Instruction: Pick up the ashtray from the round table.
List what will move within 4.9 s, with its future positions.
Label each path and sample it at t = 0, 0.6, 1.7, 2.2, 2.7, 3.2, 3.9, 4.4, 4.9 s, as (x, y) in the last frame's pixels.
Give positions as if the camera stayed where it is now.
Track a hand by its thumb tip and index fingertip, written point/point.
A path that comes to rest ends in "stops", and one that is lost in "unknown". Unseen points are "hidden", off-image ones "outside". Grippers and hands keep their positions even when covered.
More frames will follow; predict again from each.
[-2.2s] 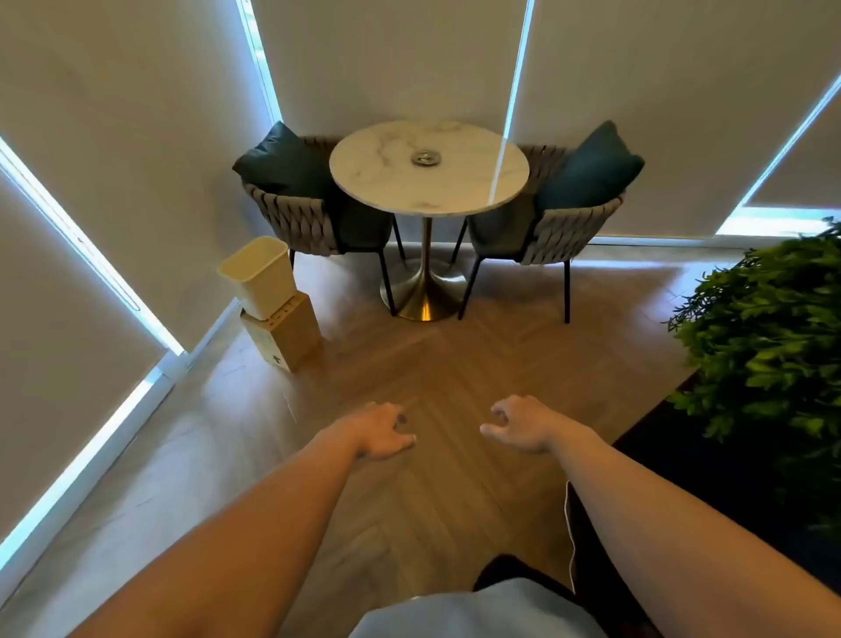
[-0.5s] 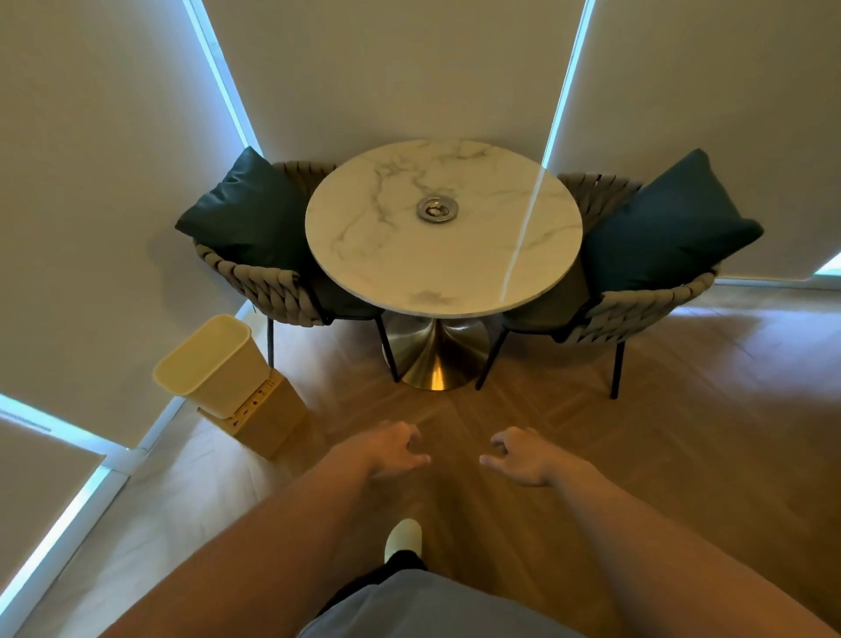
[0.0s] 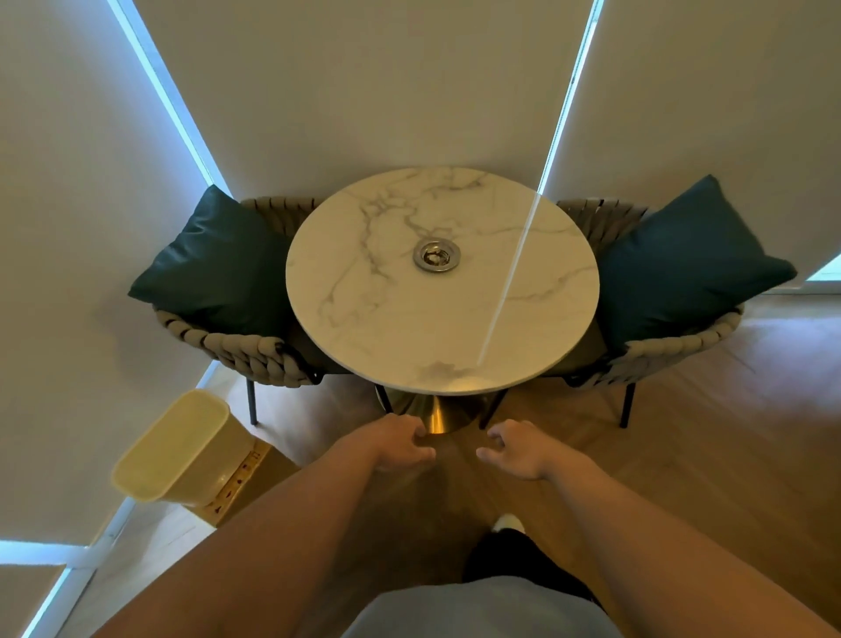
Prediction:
round metal ashtray: (436, 255) (436, 255) (436, 255) (437, 255) (437, 255) (440, 247) (445, 241) stops
left hand: (433, 450)/(422, 432) (456, 328)/(440, 323) (428, 261)/(411, 242) (433, 274)/(423, 236) (436, 271)/(423, 235) (438, 265)/(426, 235) (445, 268)/(427, 224) (445, 267)/(431, 217) (445, 267)/(428, 217)
right hand: (475, 448)/(490, 430) (481, 324)/(488, 318) (445, 264)/(457, 252) (442, 273)/(457, 236) (441, 274)/(453, 240) (445, 268)/(455, 233) (454, 266)/(452, 228) stops

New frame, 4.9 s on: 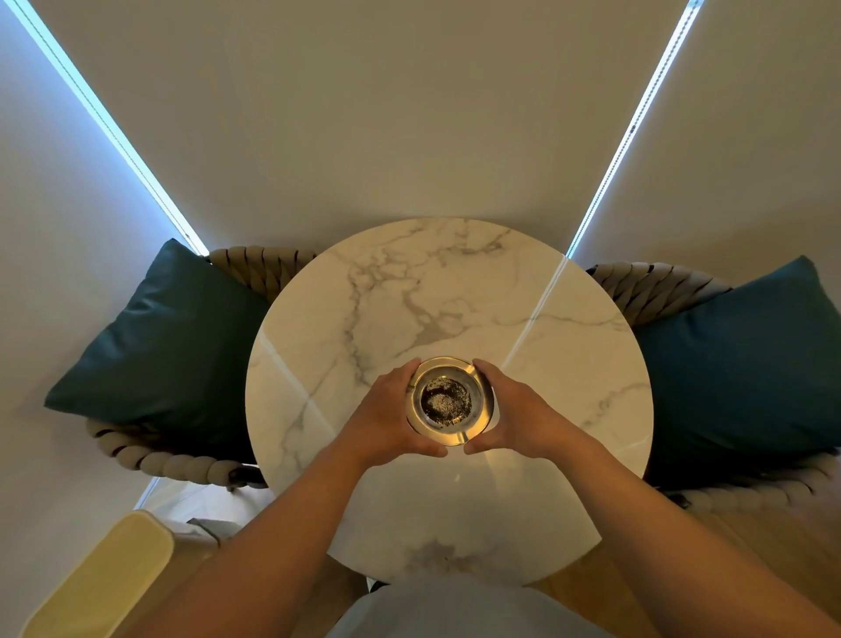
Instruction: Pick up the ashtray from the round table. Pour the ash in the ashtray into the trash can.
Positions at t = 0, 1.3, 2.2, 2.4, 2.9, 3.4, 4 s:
round metal ashtray: (448, 400) (374, 428) outside outside outside outside outside
left hand: (448, 457)/(427, 361) (383, 483)/(352, 395) outside outside outside outside outside
right hand: (460, 455)/(465, 363) (397, 481)/(395, 388) outside outside outside outside outside/(14, 587)

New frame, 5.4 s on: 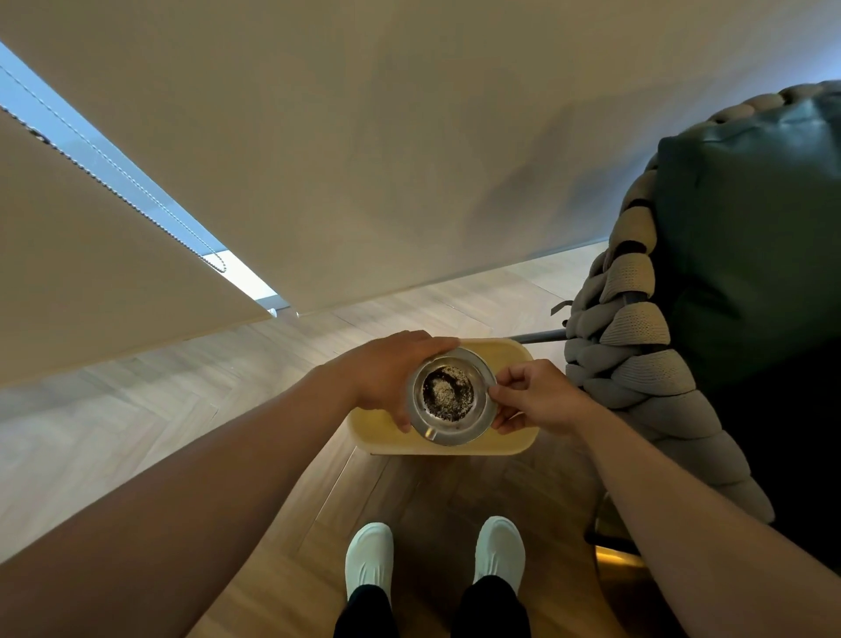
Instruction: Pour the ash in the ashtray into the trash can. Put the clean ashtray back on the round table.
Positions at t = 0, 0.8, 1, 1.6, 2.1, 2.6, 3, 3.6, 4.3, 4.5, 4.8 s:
round metal ashtray: (451, 396) (462, 390) (459, 391) (452, 383) (460, 385) (468, 380) (471, 390) (455, 398) (410, 487) (415, 595) outside
left hand: (416, 430)/(455, 339) (394, 459)/(371, 334) (390, 464)/(369, 338) (387, 459)/(370, 336) (385, 461)/(369, 336) (385, 461)/(369, 335) (395, 436)/(371, 334) (422, 455)/(407, 357) (378, 600)/(383, 410) outside/(387, 488) unknown
right hand: (489, 392)/(490, 397) (501, 401)/(501, 400) (498, 401)/(499, 399) (491, 409)/(489, 404) (498, 420)/(498, 403) (507, 411)/(503, 403) (505, 408)/(504, 403) (498, 412)/(493, 410) (484, 509)/(495, 428) (509, 634)/(528, 497) outside

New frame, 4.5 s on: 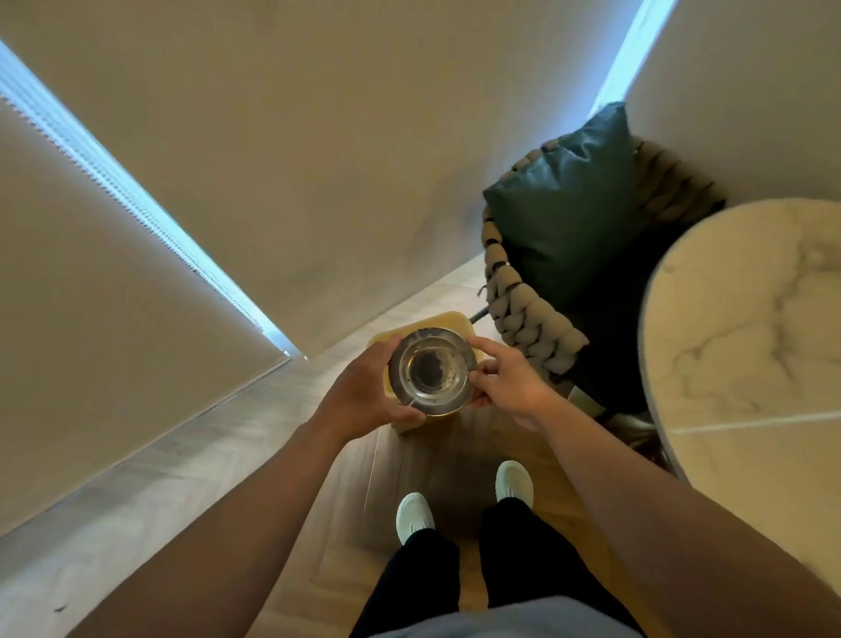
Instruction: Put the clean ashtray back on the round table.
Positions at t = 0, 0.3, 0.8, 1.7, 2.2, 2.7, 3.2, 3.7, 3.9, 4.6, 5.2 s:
round metal ashtray: (432, 371) (489, 402) (700, 620) outside outside outside outside outside outside outside outside
left hand: (432, 415)/(412, 336) (487, 460)/(470, 361) outside/(678, 533) outside outside outside outside outside outside outside outside
right hand: (468, 377)/(462, 336) (531, 412)/(525, 359) outside/(758, 571) outside outside outside outside outside outside outside outside

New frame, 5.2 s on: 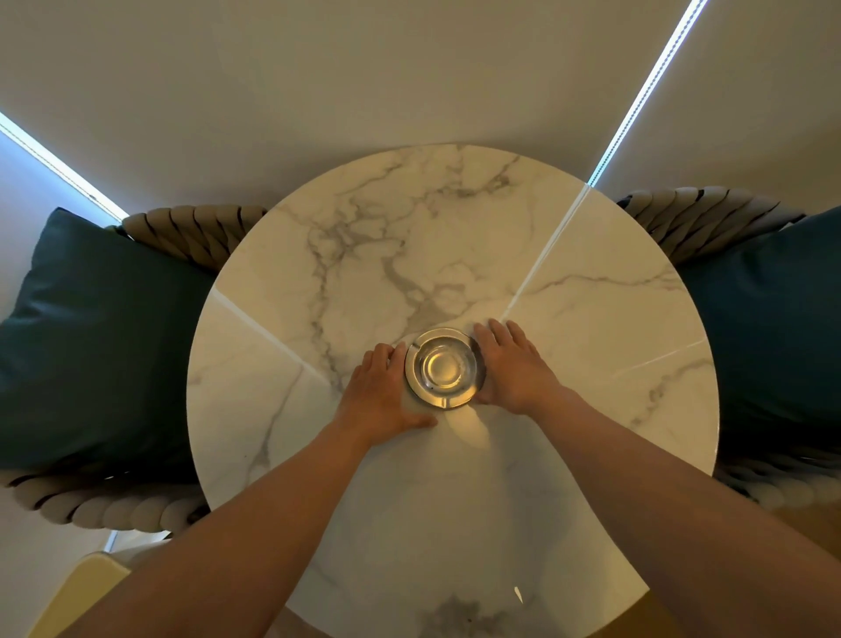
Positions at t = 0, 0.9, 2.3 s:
left hand: (437, 424)/(406, 346) (455, 421)/(416, 336) (452, 411)/(412, 335)

